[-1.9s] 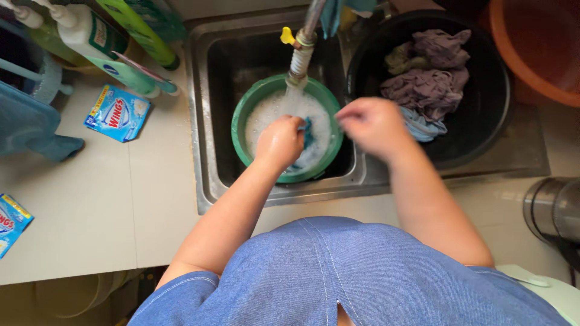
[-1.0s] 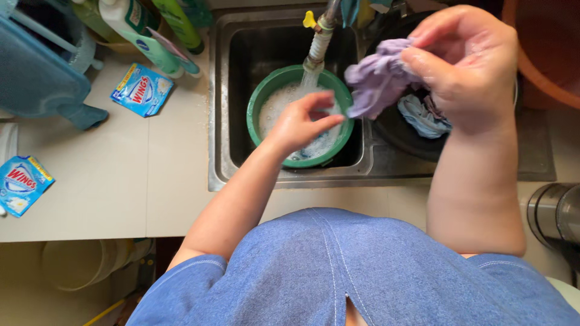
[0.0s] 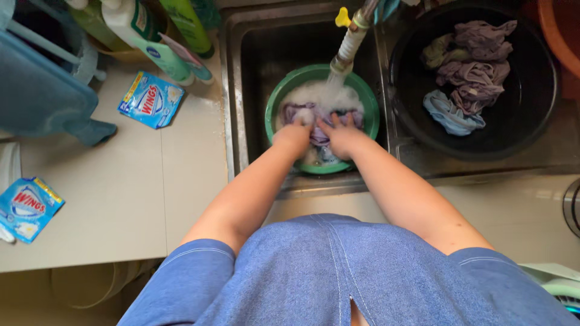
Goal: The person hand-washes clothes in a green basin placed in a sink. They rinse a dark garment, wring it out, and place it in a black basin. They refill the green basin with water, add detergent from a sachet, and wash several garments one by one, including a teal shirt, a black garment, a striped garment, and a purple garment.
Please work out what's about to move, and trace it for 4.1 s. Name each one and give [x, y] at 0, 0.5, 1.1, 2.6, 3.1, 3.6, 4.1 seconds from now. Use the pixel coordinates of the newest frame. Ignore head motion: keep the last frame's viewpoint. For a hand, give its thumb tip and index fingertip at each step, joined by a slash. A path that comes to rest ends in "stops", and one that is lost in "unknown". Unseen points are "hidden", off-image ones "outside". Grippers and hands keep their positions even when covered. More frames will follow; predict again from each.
lilac garment: [322, 122] [329, 118] [345, 108] [323, 111] [322, 124] [323, 138] hidden
left hand: [306, 136]/[310, 130] [305, 153]/[306, 149] [326, 134]/[315, 122] [306, 91]/[300, 93] [316, 130]/[313, 107] [309, 140]/[309, 136] [338, 125]/[340, 119]
right hand: [332, 146]/[318, 121] [332, 151]/[330, 148] [365, 94]/[371, 91] [339, 112]/[333, 105] [326, 148]/[325, 115] [327, 147]/[327, 138] [380, 123]/[375, 115]

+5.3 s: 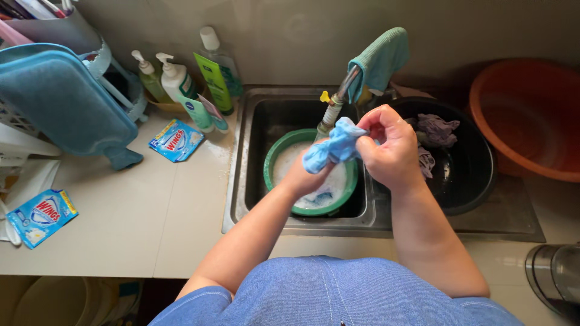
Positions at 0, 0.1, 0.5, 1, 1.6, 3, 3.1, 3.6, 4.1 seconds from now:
light blue garment: [333, 145] [336, 147] [326, 158] [321, 180] hidden [315, 189] [316, 186] [325, 168] [324, 182]
left hand: [338, 161]/[341, 147] [319, 156]/[327, 144] [272, 149]/[282, 145] [307, 188]/[306, 182] [308, 197]/[307, 197] [309, 193]/[307, 181] [309, 189]/[310, 183] [309, 182]/[313, 167] [312, 188]/[313, 181]
right hand: [363, 137]/[363, 130] [358, 137]/[360, 129] [368, 145]/[374, 141] [322, 196]/[317, 172] [324, 212]/[323, 209] [316, 197]/[318, 177] [321, 193]/[318, 181] [326, 190]/[318, 173] [333, 189]/[326, 176]

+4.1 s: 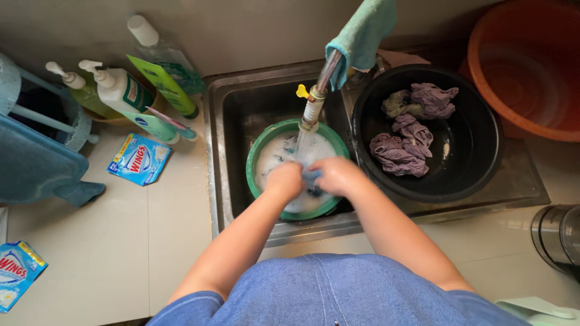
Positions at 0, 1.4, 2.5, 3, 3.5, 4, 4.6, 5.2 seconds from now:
light blue garment: [310, 177] [285, 174] [285, 174] [285, 174] [285, 174] [285, 174] hidden hidden
mauve purple garment: [396, 156] [308, 131] [295, 160] [312, 157] [304, 153] [304, 153] [308, 155] [296, 163]
green plastic basin: [298, 169] [298, 169] [298, 161] [299, 166] [298, 164] [296, 161] stops
left hand: [299, 182]/[299, 173] [287, 147]/[284, 140] [316, 186]/[313, 159] [300, 160]/[299, 157] [295, 134]/[301, 127] [302, 110]/[308, 107] [292, 158]/[296, 149] [283, 165]/[278, 148]
right hand: [322, 181]/[312, 166] [339, 101]/[343, 90] [330, 151]/[327, 130] [382, 89]/[377, 80] [377, 69]/[375, 59] [383, 56]/[380, 57] [370, 91]/[371, 85] [314, 164]/[314, 154]

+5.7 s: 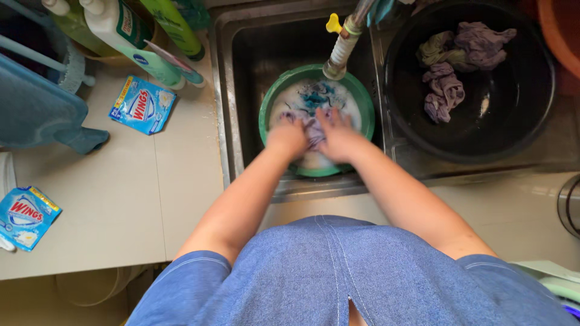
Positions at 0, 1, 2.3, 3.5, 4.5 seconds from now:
mauve purple garment: [313, 129] [312, 120] [322, 138] hidden hidden
purple garment with waistband: [442, 91] [442, 91] [442, 91] [435, 93] [331, 121]
left hand: [302, 129]/[296, 120] [292, 99]/[301, 104] [319, 138]/[313, 124] [369, 135]/[361, 96] [262, 123]/[265, 109]
right hand: [322, 144]/[315, 107] [319, 121]/[318, 114] [331, 138]/[325, 134] [465, 96]/[476, 87] [417, 94]/[413, 85]

